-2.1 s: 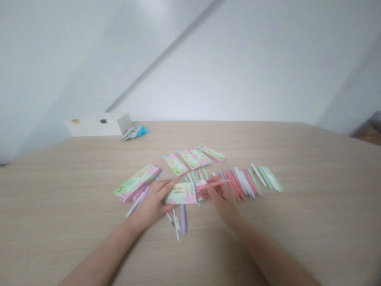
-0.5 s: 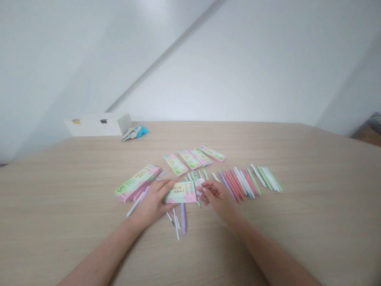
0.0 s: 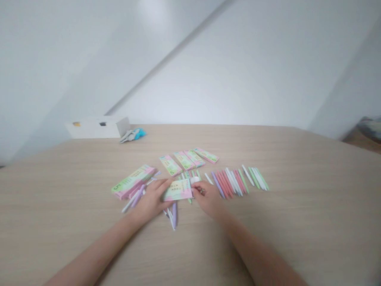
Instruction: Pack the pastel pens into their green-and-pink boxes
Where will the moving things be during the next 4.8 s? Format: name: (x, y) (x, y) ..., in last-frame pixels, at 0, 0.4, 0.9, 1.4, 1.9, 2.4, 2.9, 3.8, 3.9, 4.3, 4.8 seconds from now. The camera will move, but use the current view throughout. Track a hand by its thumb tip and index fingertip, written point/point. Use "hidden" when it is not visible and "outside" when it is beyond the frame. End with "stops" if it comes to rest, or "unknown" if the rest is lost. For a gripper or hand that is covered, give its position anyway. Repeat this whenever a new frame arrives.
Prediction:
green-and-pink pen box: (174, 190) (182, 180) (188, 181) (189, 187) stops
pink pen: hidden hidden (221, 181) (219, 182) (226, 176) (225, 178) (219, 179) (212, 180) (211, 181) hidden hidden
left hand: (172, 199)/(175, 181) (181, 190)/(181, 173) (186, 189)/(186, 172) (186, 195)/(188, 178) (186, 195)/(187, 178) (188, 196)/(189, 180) stops
right hand: (194, 188)/(191, 188) (222, 169)/(217, 168) (223, 181)/(221, 183) (221, 186)/(223, 190) (225, 177)/(228, 185) (220, 180)/(218, 182) (221, 178)/(220, 179) (218, 181)/(216, 179) (218, 182)/(214, 180) (213, 186)/(210, 185) (227, 176)/(224, 176)

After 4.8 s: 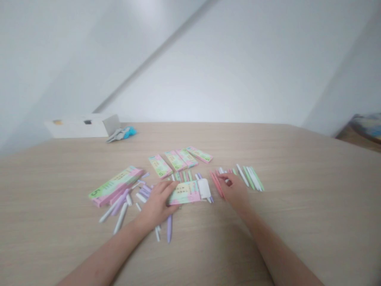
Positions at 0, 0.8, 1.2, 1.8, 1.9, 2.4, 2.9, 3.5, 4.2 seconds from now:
pink pen: (217, 184) (214, 186) (212, 177) (214, 173) (216, 170) (228, 184) (220, 186) (215, 181) (208, 183)
right hand: (220, 178)/(217, 178) (214, 187)/(218, 193) (216, 181)/(216, 188) (218, 180)/(215, 182) (218, 180)/(216, 180) (209, 186)/(209, 184) (212, 184)/(208, 184) (218, 179)/(214, 180) (216, 180)/(212, 180)

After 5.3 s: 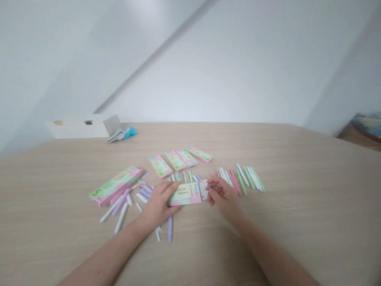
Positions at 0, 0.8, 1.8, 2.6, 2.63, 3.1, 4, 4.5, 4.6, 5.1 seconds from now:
right hand: (211, 191)/(208, 184) (207, 196)/(204, 193) (203, 196)/(200, 187) (208, 186)/(200, 190) (208, 187)/(199, 191) (207, 200)/(203, 177) (205, 197)/(201, 190) (206, 200)/(201, 192) (207, 200)/(202, 191) (209, 195)/(202, 183)

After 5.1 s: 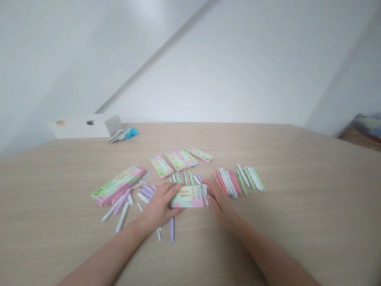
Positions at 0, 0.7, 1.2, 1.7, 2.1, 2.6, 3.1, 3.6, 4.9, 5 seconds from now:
green-and-pink pen box: (183, 196) (184, 197) (184, 196) (183, 196) (181, 192) (180, 188) (148, 170) (123, 175) (116, 178) (116, 178)
green-and-pink pen box: (161, 166) (161, 166) (161, 166) (161, 166) (161, 166) (161, 166) (161, 166) (161, 166) (168, 175) (168, 180)
left hand: (179, 205)/(183, 186) (180, 206)/(184, 186) (180, 205)/(184, 186) (179, 205)/(183, 186) (177, 201)/(180, 183) (176, 198)/(175, 179) (151, 177)/(143, 165) (137, 174)/(120, 176) (160, 176)/(155, 163) (169, 183)/(168, 169)
right hand: (209, 196)/(202, 184) (206, 195)/(201, 185) (205, 195)/(198, 181) (204, 198)/(199, 178) (203, 202)/(197, 184) (203, 201)/(198, 184) (208, 195)/(201, 191) (188, 184)/(182, 180) (178, 189)/(179, 181) (178, 196)/(179, 186)

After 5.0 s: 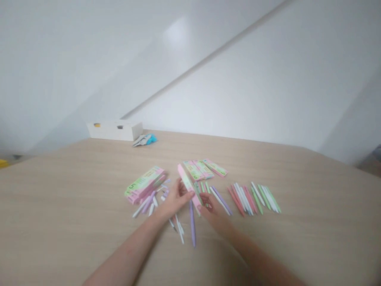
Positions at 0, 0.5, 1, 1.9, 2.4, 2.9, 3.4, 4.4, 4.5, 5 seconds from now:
green-and-pink pen box: (190, 188) (180, 184) (180, 183) (182, 183) (183, 183) (190, 184) (189, 191) (190, 196) stops
light green pen: (195, 199) (195, 199) (195, 199) (196, 205) (204, 212) (204, 212) (227, 200) (224, 197) (223, 197) (219, 198)
left hand: (193, 191)/(190, 178) (187, 186)/(183, 178) (187, 185)/(183, 177) (188, 188)/(182, 173) (189, 190)/(182, 171) (190, 196)/(186, 175) (185, 200)/(190, 181) (186, 204)/(193, 185) stops
right hand: (199, 205)/(198, 195) (225, 197)/(220, 195) (202, 218)/(194, 210) (206, 215)/(205, 216) (213, 223)/(212, 218) (209, 217)/(209, 217) (226, 196)/(230, 191) (221, 198)/(222, 196) (218, 199)/(221, 196) (225, 197)/(222, 196)

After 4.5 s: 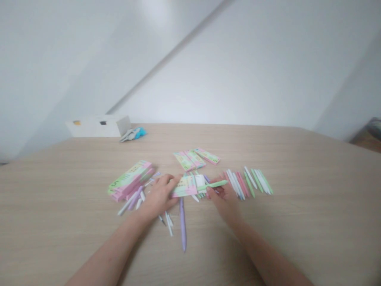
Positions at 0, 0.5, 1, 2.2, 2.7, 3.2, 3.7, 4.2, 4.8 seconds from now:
green-and-pink pen box: (180, 187) (180, 187) (179, 186) (178, 186) (179, 187) (178, 185) (176, 176) stops
light green pen: (213, 185) (208, 187) (204, 188) (199, 190) (198, 192) hidden hidden hidden hidden
left hand: (176, 195)/(183, 176) (176, 195)/(182, 176) (176, 195)/(182, 176) (173, 195)/(180, 176) (175, 195)/(183, 177) (175, 194)/(180, 175) (174, 188)/(173, 168) stops
right hand: (208, 188)/(211, 185) (214, 185)/(212, 184) (211, 189)/(208, 183) (207, 190)/(206, 188) (205, 193)/(201, 190) (208, 192)/(201, 185) (201, 198)/(194, 195) (201, 200)/(196, 198) (200, 198)/(196, 195)

